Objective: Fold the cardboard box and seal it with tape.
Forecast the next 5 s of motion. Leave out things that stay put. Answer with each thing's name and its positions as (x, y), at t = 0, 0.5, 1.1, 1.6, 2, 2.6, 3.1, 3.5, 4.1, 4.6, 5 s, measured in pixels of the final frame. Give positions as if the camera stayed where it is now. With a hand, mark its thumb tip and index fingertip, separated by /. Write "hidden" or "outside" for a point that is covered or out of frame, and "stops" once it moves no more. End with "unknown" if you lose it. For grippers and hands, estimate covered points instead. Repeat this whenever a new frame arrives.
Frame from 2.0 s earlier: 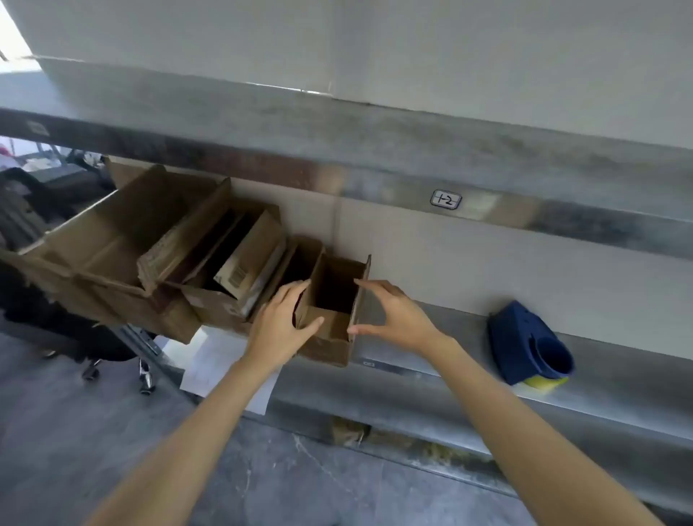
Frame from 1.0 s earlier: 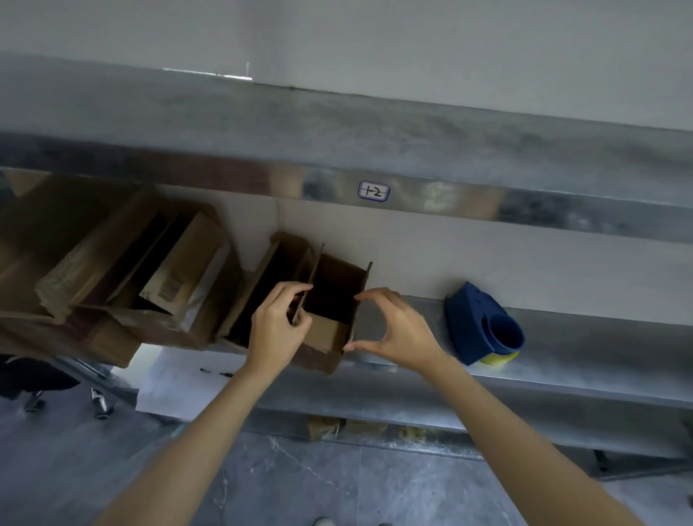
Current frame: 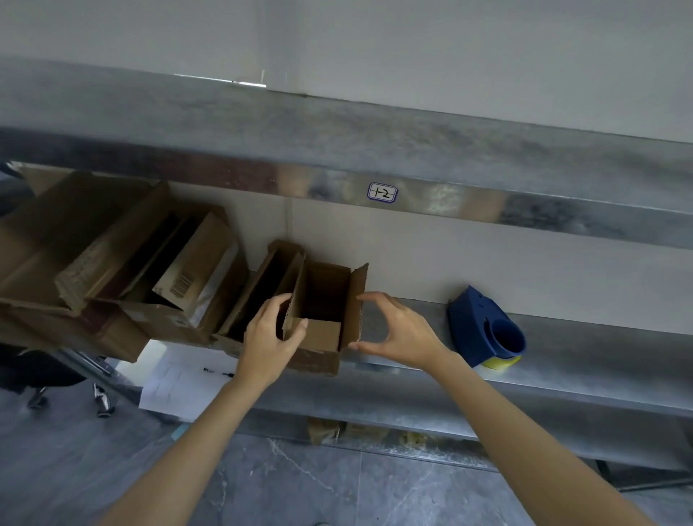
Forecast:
small cardboard box: (324, 316) (337, 315) (342, 317) (341, 319) (348, 320) (378, 318) (378, 316) (388, 319) (396, 317) (404, 319) (411, 319)
left hand: (305, 320)/(294, 294) (314, 342)/(314, 299) (321, 343)/(316, 300) (295, 335)/(287, 303) (263, 330)/(267, 305) (266, 324)/(265, 302) (353, 328)/(350, 300) (349, 306)/(365, 290) (355, 302)/(340, 274) (380, 319)/(376, 291) (383, 327)/(382, 298)
right hand: (348, 341)/(357, 292) (361, 340)/(369, 294) (359, 349)/(362, 304) (366, 343)/(361, 305) (379, 325)/(375, 305) (401, 325)/(406, 305) (392, 330)/(399, 308) (427, 324)/(425, 303) (436, 330)/(440, 307) (441, 340)/(442, 312) (442, 347)/(447, 311)

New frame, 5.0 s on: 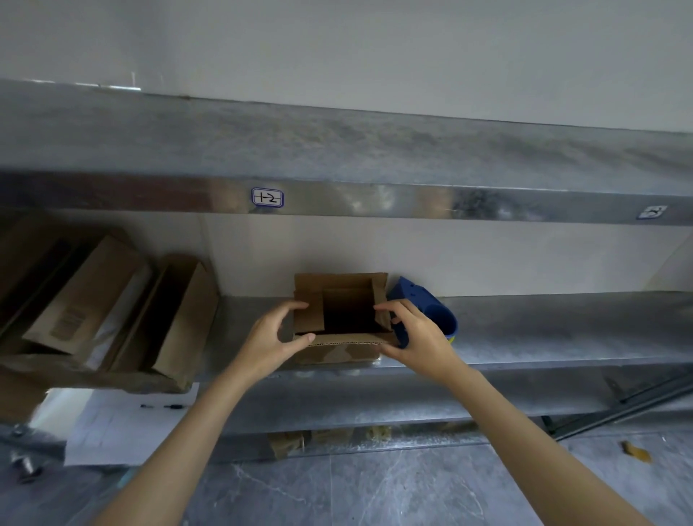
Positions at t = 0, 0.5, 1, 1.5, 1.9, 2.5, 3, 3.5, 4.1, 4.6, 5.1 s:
small cardboard box: (341, 320) (349, 320) (350, 316) (334, 316) (325, 317) (351, 315) (359, 317) (367, 317) (366, 316) (356, 320) (340, 325)
blue tape dispenser: (427, 308) (427, 308) (427, 308) (427, 308) (427, 308) (427, 308) (419, 312) (421, 313) (426, 312) (409, 280) (372, 303)
left hand: (313, 333)/(309, 304) (317, 335)/(302, 303) (310, 325)/(280, 273) (308, 327)/(305, 303) (312, 323)/(313, 298) (339, 323)/(335, 304) (339, 322)/(335, 304) (340, 322)/(337, 304) (337, 322)/(335, 305) (324, 324)/(323, 303) (320, 330)/(320, 309)
right hand: (374, 344)/(375, 307) (371, 335)/(374, 301) (378, 323)/(382, 270) (370, 319)/(370, 305) (348, 313)/(354, 284) (380, 302)/(384, 284) (406, 318)/(417, 288) (416, 336)/(414, 288) (423, 323)/(418, 282) (408, 286)/(407, 251) (370, 313)/(357, 278)

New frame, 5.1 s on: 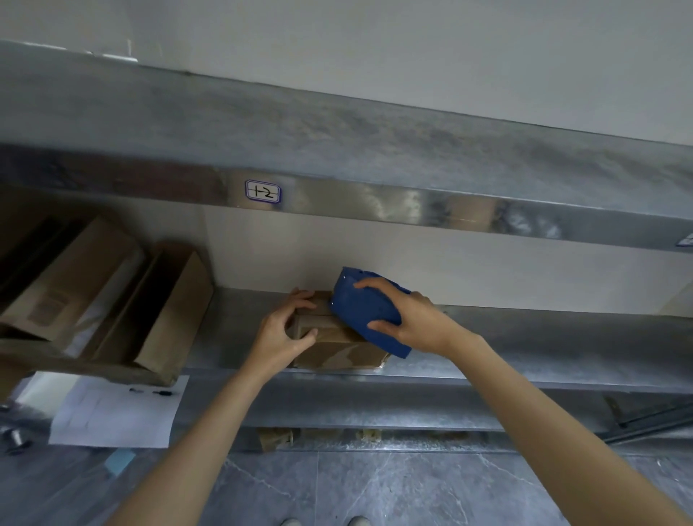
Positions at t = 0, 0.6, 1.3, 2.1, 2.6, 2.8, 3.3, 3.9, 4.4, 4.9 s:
small cardboard box: (336, 334) (330, 342) (326, 356) (326, 356) (326, 356) (326, 356) (326, 356) (326, 356) (359, 326) (361, 322)
blue tape dispenser: (372, 310) (366, 306) (372, 330) (378, 333) (371, 330) (370, 330) (402, 317) (448, 322) (445, 314) (453, 309)
left hand: (315, 332)/(317, 310) (312, 320)/(316, 300) (310, 309)/(332, 293) (315, 320)/(334, 305) (317, 323)/(337, 304) (308, 318)/(327, 306) (269, 290)/(275, 281) (303, 326)/(295, 279) (299, 328)/(295, 287) (301, 327)/(303, 288)
right hand: (369, 320)/(359, 282) (359, 317)/(350, 274) (369, 340)/(347, 298) (373, 347)/(351, 305) (368, 344)/(346, 302) (366, 346)/(343, 304) (400, 329)/(377, 286) (433, 331)/(416, 289) (428, 321)/(412, 288) (435, 313)/(417, 285)

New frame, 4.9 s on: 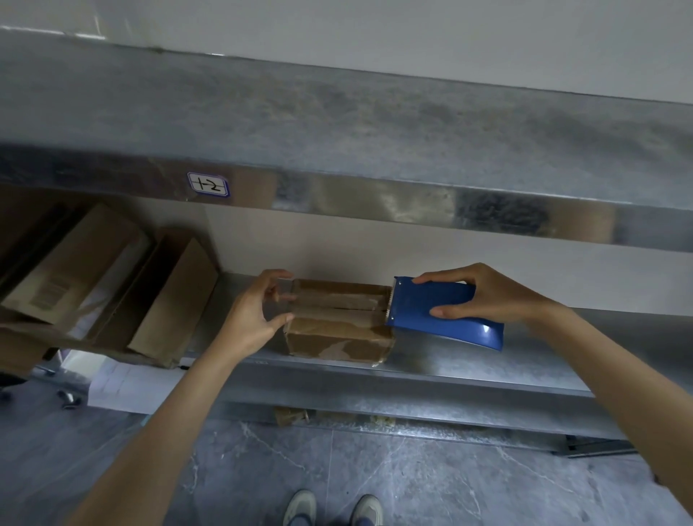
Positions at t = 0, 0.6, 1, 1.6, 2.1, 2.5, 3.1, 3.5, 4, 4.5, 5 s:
small cardboard box: (339, 322) (338, 321) (337, 321) (338, 320) (342, 320) (351, 321) (358, 318) (359, 318) (355, 319) (348, 322) (327, 319)
blue tape dispenser: (445, 311) (430, 311) (429, 306) (427, 310) (429, 310) (433, 312) (463, 316) (477, 322) (451, 320) (427, 335) (409, 316)
left hand: (293, 318)/(293, 279) (288, 319)/(283, 278) (269, 302)/(269, 285) (286, 313)/(286, 298) (349, 327)/(334, 277) (357, 344)/(342, 283) (356, 344)/(342, 282) (356, 344)/(342, 280) (358, 344)/(342, 282) (359, 348)/(343, 280) (338, 344)/(325, 277)
right hand: (431, 312)/(415, 280) (418, 310)/(401, 282) (413, 309)/(395, 280) (414, 313)/(398, 281) (415, 313)/(399, 281) (415, 314)/(399, 282) (449, 321)/(429, 288) (463, 326)/(444, 295) (426, 320)/(408, 297) (411, 327)/(406, 294) (394, 313)/(402, 283)

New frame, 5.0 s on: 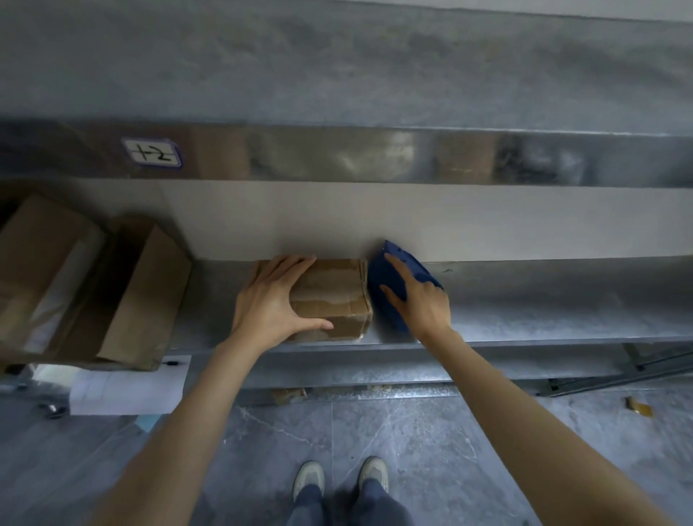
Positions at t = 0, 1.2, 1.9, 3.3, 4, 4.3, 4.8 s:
small cardboard box: (319, 300) (283, 305) (276, 308) (276, 304) (223, 322) (194, 331) (231, 341)
left hand: (332, 324)/(311, 254) (313, 306)/(287, 256) (311, 307)/(291, 262) (310, 304)/(286, 266) (299, 304)/(269, 257) (287, 302)/(263, 263) (289, 294)/(269, 261)
right hand: (387, 284)/(392, 252) (330, 276)/(327, 254) (328, 280)/(320, 263) (324, 285)/(335, 259) (339, 280)/(340, 257) (349, 301)/(343, 277) (366, 284)/(363, 266)

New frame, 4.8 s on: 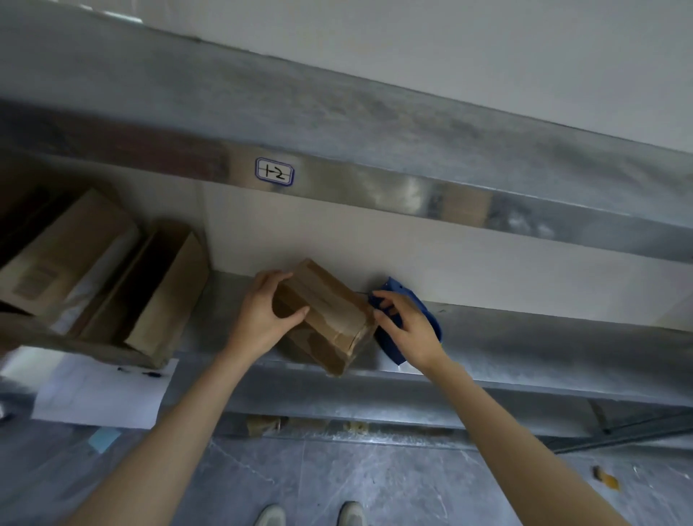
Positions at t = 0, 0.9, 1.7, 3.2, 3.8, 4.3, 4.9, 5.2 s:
small cardboard box: (325, 316) (488, 375) (488, 375) (488, 375) (488, 375) (488, 375) (468, 355) (445, 344)
blue tape dispenser: (407, 319) (413, 322) (432, 299) (422, 366) (458, 357) (452, 352) (441, 346) (439, 343)
left hand: (307, 311)/(292, 279) (325, 344)/(285, 309) (333, 336)/(300, 300) (344, 349)/(360, 328) (318, 367)/(326, 345) (334, 363)/(340, 337) (333, 354)/(334, 337) (321, 345)/(328, 338)
right hand: (377, 310)/(375, 294) (397, 332)/(396, 288) (416, 300)/(411, 265) (415, 379)/(389, 341) (447, 370)/(418, 331) (440, 364)/(412, 328) (432, 358)/(406, 323) (431, 356)/(403, 320)

